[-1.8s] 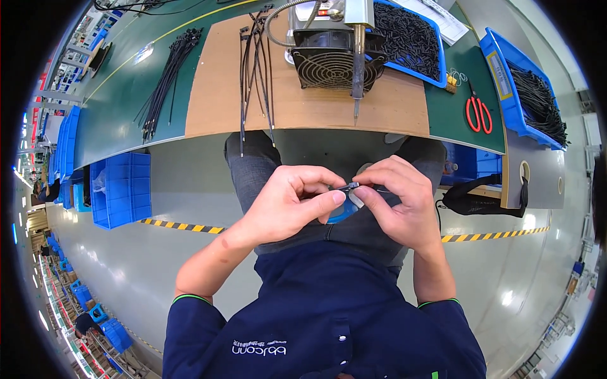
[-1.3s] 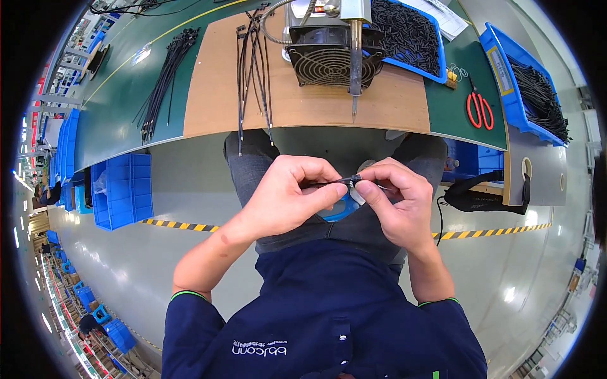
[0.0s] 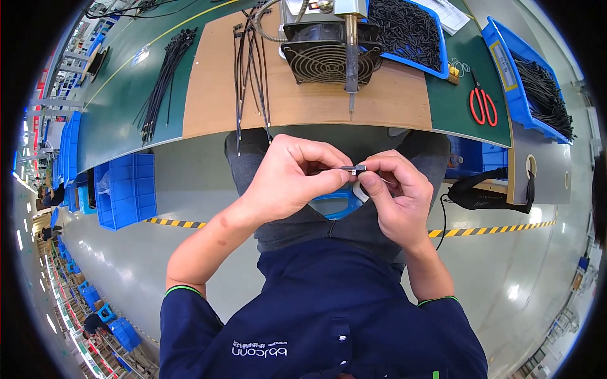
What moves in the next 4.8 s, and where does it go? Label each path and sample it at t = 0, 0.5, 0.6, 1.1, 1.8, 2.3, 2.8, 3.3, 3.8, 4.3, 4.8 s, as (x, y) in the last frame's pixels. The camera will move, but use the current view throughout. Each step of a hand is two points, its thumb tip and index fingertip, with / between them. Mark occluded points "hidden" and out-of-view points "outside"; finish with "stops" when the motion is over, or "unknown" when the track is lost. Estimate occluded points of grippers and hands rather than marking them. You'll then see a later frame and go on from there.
black cable with connector: (341, 169) (339, 150) (339, 145) (340, 129) (343, 123) (343, 121) (344, 120) (344, 120) (341, 132) (341, 154) (341, 187)
thin silver solder wire: (387, 182) (378, 165) (383, 145) (373, 141) (360, 134) (358, 131) (356, 128) (356, 128) (354, 139) (375, 147) (363, 190)
left hand: (341, 177)/(348, 175) (337, 158)/(342, 154) (337, 152)/(342, 147) (339, 137)/(341, 136) (341, 132)/(339, 132) (339, 130)/(338, 130) unknown
right hand: (357, 175)/(361, 168) (395, 162)/(380, 162) (391, 157)/(380, 158) (378, 150)/(377, 146) (364, 143)/(371, 142) (362, 140)/(369, 139) (360, 136)/(367, 135) (360, 138)/(366, 135) (359, 148)/(365, 147) (369, 160)/(373, 152) (362, 193)/(363, 190)

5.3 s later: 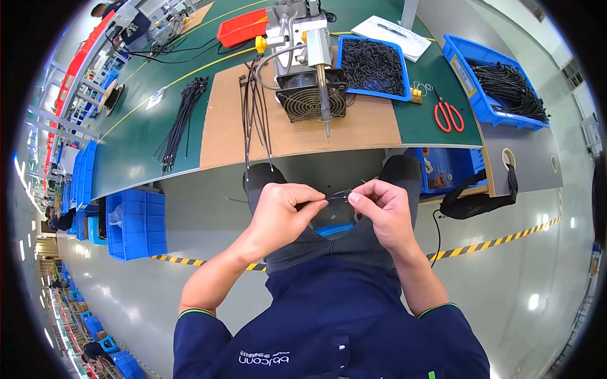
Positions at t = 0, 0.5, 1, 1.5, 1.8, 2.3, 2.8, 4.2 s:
black cable with connector: (328, 198) (306, 209) (235, 182) hidden hidden hidden hidden hidden
black cable with connector: (244, 128) (244, 128) (244, 128) (244, 128) (244, 128) (230, 195) (300, 185) (316, 203)
left hand: (320, 205)/(320, 198) (295, 219)/(292, 214) (223, 181)/(221, 182) (227, 96)/(222, 100) (229, 90)/(226, 97) (226, 169)/(232, 169) (291, 183)/(299, 187) (322, 198)/(325, 198)
right hand: (349, 196)/(349, 197) (349, 204)/(349, 204) (328, 210)/(331, 206) (341, 206)/(342, 206) (364, 173)/(364, 174) (380, 74)/(380, 74) (381, 118)/(383, 115) (342, 193)/(342, 179)

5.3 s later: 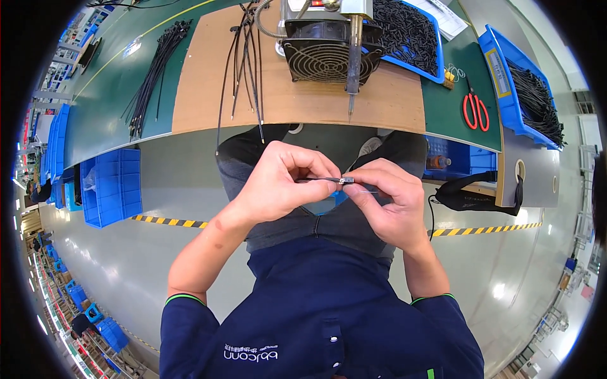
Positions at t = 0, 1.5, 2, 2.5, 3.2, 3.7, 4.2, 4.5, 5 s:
black cable with connector: (321, 179) (331, 130) (333, 125) (333, 121) (334, 120) (332, 123) (329, 139) (324, 161) (318, 182)
thin silver solder wire: (368, 191) (353, 141) (355, 135) (356, 132) (354, 129) (353, 134) (374, 145) hidden hidden
left hand: (329, 188)/(328, 189) (332, 137)/(335, 135) (333, 131)/(336, 130) (333, 130)/(335, 130) (333, 129)/(335, 130) (332, 131)/(334, 130) (328, 147)/(333, 146) (320, 172)/(323, 172) (308, 196)/(312, 195)
right hand: (347, 189)/(348, 180) (357, 152)/(363, 150) (360, 146)/(363, 144) (361, 142)/(364, 140) (357, 140)/(361, 135) (358, 144)/(361, 142) (371, 148)/(375, 137) (340, 170)/(340, 161) (329, 192)/(329, 183)

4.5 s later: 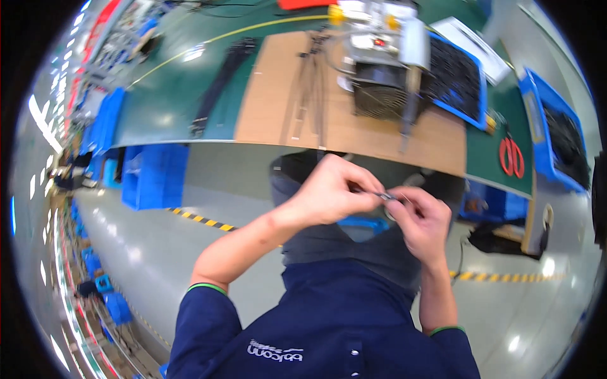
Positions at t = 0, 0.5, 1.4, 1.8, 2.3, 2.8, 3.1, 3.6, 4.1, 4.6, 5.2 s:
black cable with connector: (374, 193) (364, 212) (307, 158) (214, 88) hidden hidden hidden hidden hidden hidden hidden
black cable with connector: (300, 99) (300, 99) (300, 99) (300, 99) (300, 99) (256, 96) (258, 160) (293, 183) (307, 203) (333, 201) (355, 205)
left hand: (370, 202)/(373, 202) (357, 222)/(360, 222) (296, 173)/(296, 170) (233, 64)/(225, 60) (300, 74)/(297, 75) (274, 63)/(274, 67) (264, 136)/(271, 141) (291, 179)/(298, 184) (309, 189)/(318, 194) (332, 202)/(333, 206) (352, 211)/(353, 215)
right hand: (387, 203)/(389, 195) (375, 221)/(376, 213) (385, 224)/(389, 214) (379, 226)/(384, 220) (385, 222)/(389, 217) (460, 92)/(465, 93) (450, 81)/(456, 84) (459, 80)/(462, 81) (455, 150)/(456, 154) (394, 207)/(394, 201) (383, 219)/(383, 211)

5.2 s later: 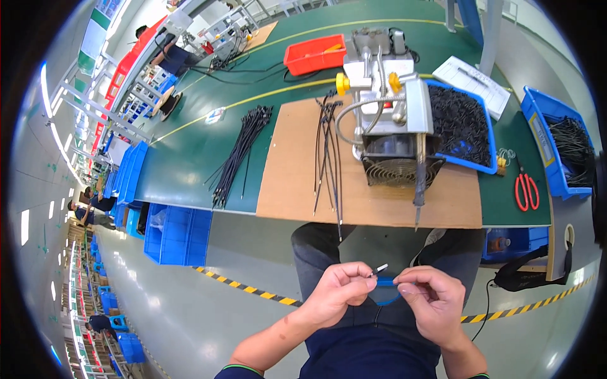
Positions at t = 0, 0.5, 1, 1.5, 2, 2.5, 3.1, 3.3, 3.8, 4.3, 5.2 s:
black cable with connector: (373, 273) (386, 277) (397, 287) (396, 289) (396, 270) (405, 296) (406, 284) (411, 290) (414, 297) (424, 298) (425, 299)
left hand: (369, 282)/(370, 285) (383, 286)/(383, 290) (393, 295)/(396, 296) (395, 297)/(397, 296) (392, 278)/(391, 284) (401, 300)/(403, 300) (404, 294)/(405, 290) (408, 297)/(408, 295) (408, 302)/(410, 299) (416, 301)/(418, 300) (410, 295)/(413, 297)
right hand: (399, 286)/(398, 280) (418, 295)/(414, 290) unknown

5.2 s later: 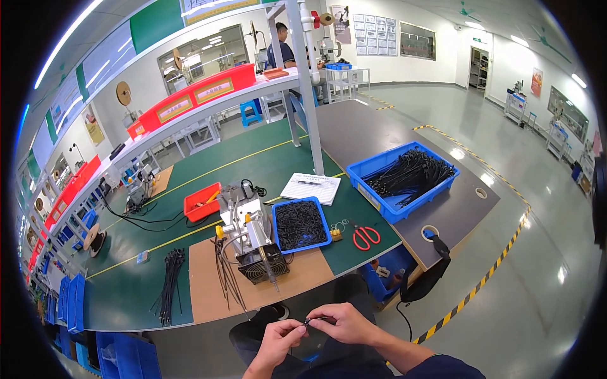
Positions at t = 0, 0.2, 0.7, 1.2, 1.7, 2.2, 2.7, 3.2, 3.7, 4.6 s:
black cable with connector: (303, 324) (303, 325) (303, 325) (301, 326) (288, 326) (285, 325) (283, 323) (283, 321) (279, 312) (276, 301)
thin silver solder wire: hidden hidden hidden hidden (311, 320) (309, 317) (307, 315) (307, 316) (305, 300) (287, 300)
left hand: (300, 329)/(304, 330) (300, 330)/(304, 331) (299, 330)/(302, 331) (298, 329)/(297, 331) (290, 328)/(291, 330) (290, 327)/(290, 328) (287, 324)/(286, 325) (287, 323)/(289, 322) (281, 316)/(283, 316) (278, 303)/(278, 303)
right hand: (311, 324)/(307, 316) (310, 324)/(307, 316) (311, 326)/(308, 319) (309, 327)/(308, 323) (301, 324)/(300, 321) (299, 323)/(299, 320) (298, 322)/(298, 317) (296, 321)/(295, 317) (309, 304)/(304, 305) (293, 303)/(293, 301)

